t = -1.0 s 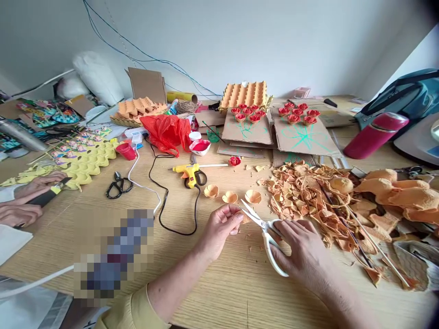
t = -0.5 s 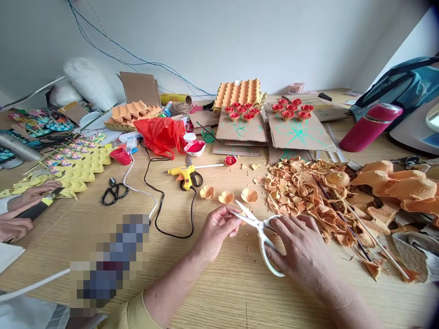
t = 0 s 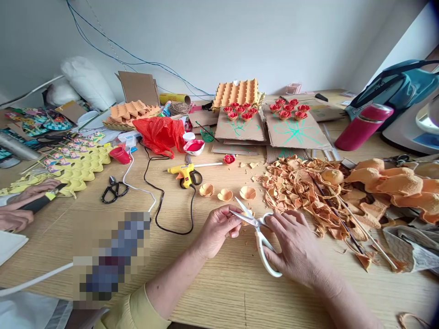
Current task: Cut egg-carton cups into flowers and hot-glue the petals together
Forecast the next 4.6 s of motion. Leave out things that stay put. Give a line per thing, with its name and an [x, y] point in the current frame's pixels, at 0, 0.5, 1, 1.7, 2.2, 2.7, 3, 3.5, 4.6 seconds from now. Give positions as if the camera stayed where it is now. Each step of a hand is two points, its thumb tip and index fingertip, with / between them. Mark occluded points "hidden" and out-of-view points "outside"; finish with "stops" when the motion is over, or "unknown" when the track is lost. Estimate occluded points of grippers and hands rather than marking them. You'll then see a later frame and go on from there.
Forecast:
white-handled scissors: [259, 228] [259, 229] [260, 232] [260, 232] [260, 235] [261, 233] [268, 226] [270, 221] [267, 221]
orange egg-carton cup: [244, 220] [245, 223] [246, 222] [246, 223] [246, 223] [240, 220] [244, 222] [251, 240] [239, 213]
left hand: [245, 218]/[242, 217] [246, 220]/[245, 218] [245, 221]/[245, 220] [249, 222]/[247, 223] [247, 223]/[244, 226] [243, 224]/[234, 213] [242, 220]/[238, 210] [256, 239]/[255, 220] [246, 222]/[242, 204]
right hand: [260, 241]/[264, 233] [260, 243]/[264, 238] [258, 247]/[267, 245] [258, 247]/[266, 244] [258, 249]/[271, 250] [259, 243]/[270, 248] [264, 232]/[278, 243] [256, 240]/[258, 229] [258, 236]/[260, 234]

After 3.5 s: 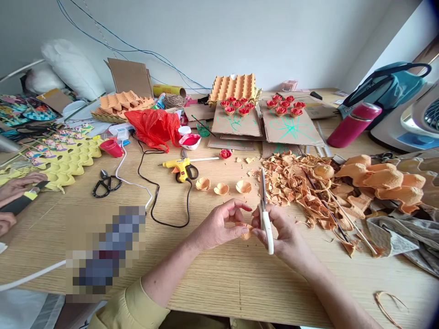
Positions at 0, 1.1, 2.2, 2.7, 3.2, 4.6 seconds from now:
white-handled scissors: [265, 213] [262, 213] [250, 220] [251, 224] stops
orange egg-carton cup: [246, 231] [236, 205] [226, 201] [228, 205] [229, 205] [225, 200]
left hand: [251, 230]/[250, 213] [242, 214]/[238, 197] [238, 209]/[229, 197] [240, 213]/[230, 200] [241, 213]/[232, 201] [234, 208]/[226, 195]
right hand: [251, 231]/[254, 220] [253, 227]/[255, 226] [245, 235]/[253, 233] [247, 242]/[246, 234] [249, 245]/[246, 235] [250, 238]/[254, 243]

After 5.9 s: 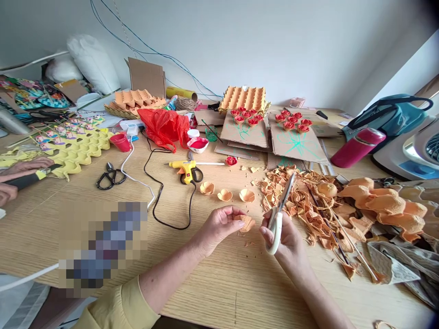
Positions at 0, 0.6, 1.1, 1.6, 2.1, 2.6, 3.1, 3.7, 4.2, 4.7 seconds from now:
white-handled scissors: [279, 212] [255, 228] [255, 227] [254, 228] [255, 230] [256, 232] [255, 234] [255, 234] [263, 223] [271, 211]
orange egg-carton cup: [246, 223] [233, 208] [235, 208] [240, 214] [241, 217] [242, 219] [242, 222] [237, 219] [242, 222] [242, 236]
left hand: [250, 222]/[247, 218] [235, 206]/[233, 208] [242, 211]/[239, 211] [248, 218]/[245, 217] [249, 220]/[249, 221] [249, 221]/[249, 224] [247, 224]/[246, 226] [241, 223]/[241, 225] [243, 217]/[242, 219] [250, 227]/[250, 216]
right hand: [259, 228]/[264, 221] [252, 236]/[263, 242] [253, 237]/[261, 238] [254, 239]/[259, 235] [257, 243]/[262, 240] [253, 246]/[266, 247] [253, 248]/[264, 247] [253, 246]/[264, 250] [260, 232]/[265, 243] [256, 233]/[257, 219]

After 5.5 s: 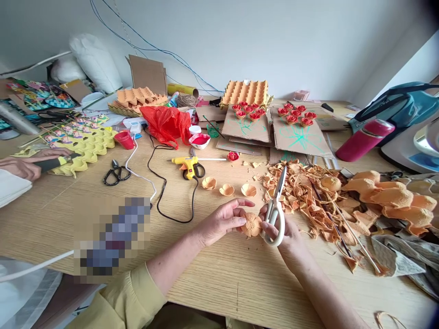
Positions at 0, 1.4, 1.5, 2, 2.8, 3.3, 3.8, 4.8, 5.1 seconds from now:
white-handled scissors: [276, 201] [271, 211] [269, 211] [260, 223] [257, 224] stops
orange egg-carton cup: [251, 225] [246, 213] [239, 206] [235, 200] [233, 198] [230, 196] [235, 200] [235, 205] [236, 204]
left hand: [249, 222]/[253, 207] [252, 219]/[248, 201] [246, 212]/[242, 195] [237, 206]/[236, 189] [235, 203]/[233, 187] [233, 201]/[230, 187] [240, 207]/[235, 194] [244, 212]/[236, 200] [243, 212]/[236, 199]
right hand: [258, 225]/[261, 212] [252, 230]/[257, 219] [255, 227]/[256, 223] [269, 227]/[253, 245] [253, 235]/[251, 242] [247, 234]/[254, 241] [249, 234]/[255, 237] [250, 241]/[252, 241] [249, 239]/[253, 241]

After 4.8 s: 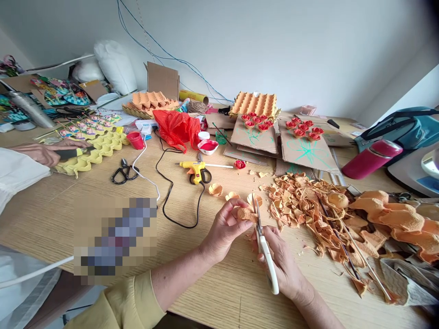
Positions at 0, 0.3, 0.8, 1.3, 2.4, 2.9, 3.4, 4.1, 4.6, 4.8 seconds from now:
white-handled scissors: [261, 236] [262, 236] [262, 237] [272, 226] [269, 236] [272, 226] [262, 230] stops
orange egg-carton cup: [244, 214] [245, 214] [244, 209] [247, 211] [248, 225] [245, 213] [240, 208] [247, 216] [252, 221] [252, 221]
left hand: [253, 222]/[246, 210] [253, 222]/[245, 208] [249, 217]/[243, 203] [253, 220]/[246, 203] [246, 222]/[254, 213] [248, 212]/[246, 211] [245, 208]/[243, 208] [252, 216]/[250, 216] [256, 221]/[255, 220] [256, 221]/[256, 221]
right hand: [259, 253]/[259, 253] [258, 250]/[260, 253] [257, 249]/[259, 255] [260, 239]/[260, 236] [277, 238]/[261, 258] [267, 237]/[266, 246] [260, 240]/[267, 241] [260, 243]/[266, 242] [260, 247]/[264, 241] [260, 247]/[265, 242]

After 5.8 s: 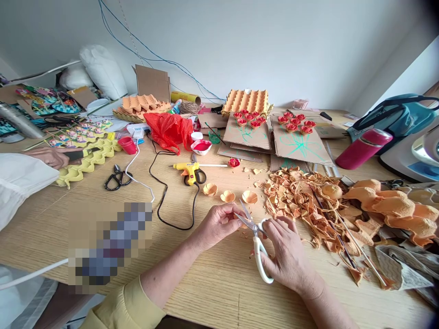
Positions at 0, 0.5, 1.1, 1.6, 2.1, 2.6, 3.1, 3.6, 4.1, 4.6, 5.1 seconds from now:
white-handled scissors: [257, 233] [257, 234] [264, 223] [271, 219] [275, 213] [279, 216] [260, 226] [261, 227] [253, 229] stops
orange egg-carton cup: [244, 221] [239, 219] [241, 222] [248, 227] [249, 225] [253, 222] [236, 203] [235, 205] [233, 203] [234, 206] [236, 210]
left hand: [252, 221]/[248, 224] [242, 222]/[245, 224] [244, 221]/[240, 211] [255, 242]/[254, 224] [260, 239]/[256, 216] [259, 237]/[253, 214] [240, 211]/[234, 193] [240, 213]/[236, 195] [238, 212]/[233, 195] [241, 214]/[236, 199] [247, 220]/[239, 206]
right hand: [257, 246]/[263, 244] [257, 248]/[265, 249] [260, 233]/[269, 242] [255, 238]/[259, 230] [256, 234]/[260, 225] [256, 234]/[263, 225] [264, 236]/[254, 248] [259, 237]/[254, 246] [248, 243]/[258, 250] stops

